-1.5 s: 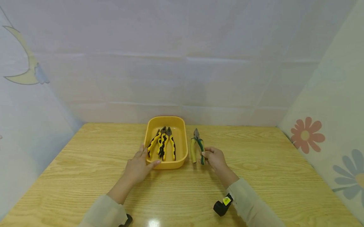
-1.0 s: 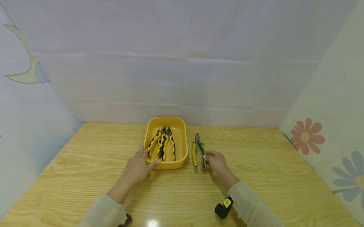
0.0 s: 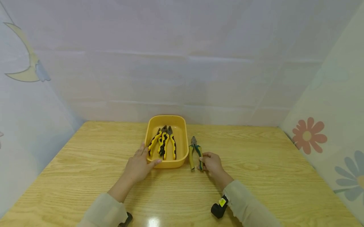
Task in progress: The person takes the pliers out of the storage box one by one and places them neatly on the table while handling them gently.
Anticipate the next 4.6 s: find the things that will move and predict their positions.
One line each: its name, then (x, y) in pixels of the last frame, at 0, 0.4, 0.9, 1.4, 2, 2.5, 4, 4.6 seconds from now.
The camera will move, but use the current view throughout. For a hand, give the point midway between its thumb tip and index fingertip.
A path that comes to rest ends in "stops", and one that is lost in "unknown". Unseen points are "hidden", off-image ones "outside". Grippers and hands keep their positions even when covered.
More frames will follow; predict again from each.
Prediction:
right hand: (205, 157) (204, 157) (203, 157) (203, 157) (203, 158) (203, 161) (195, 152) (192, 149)

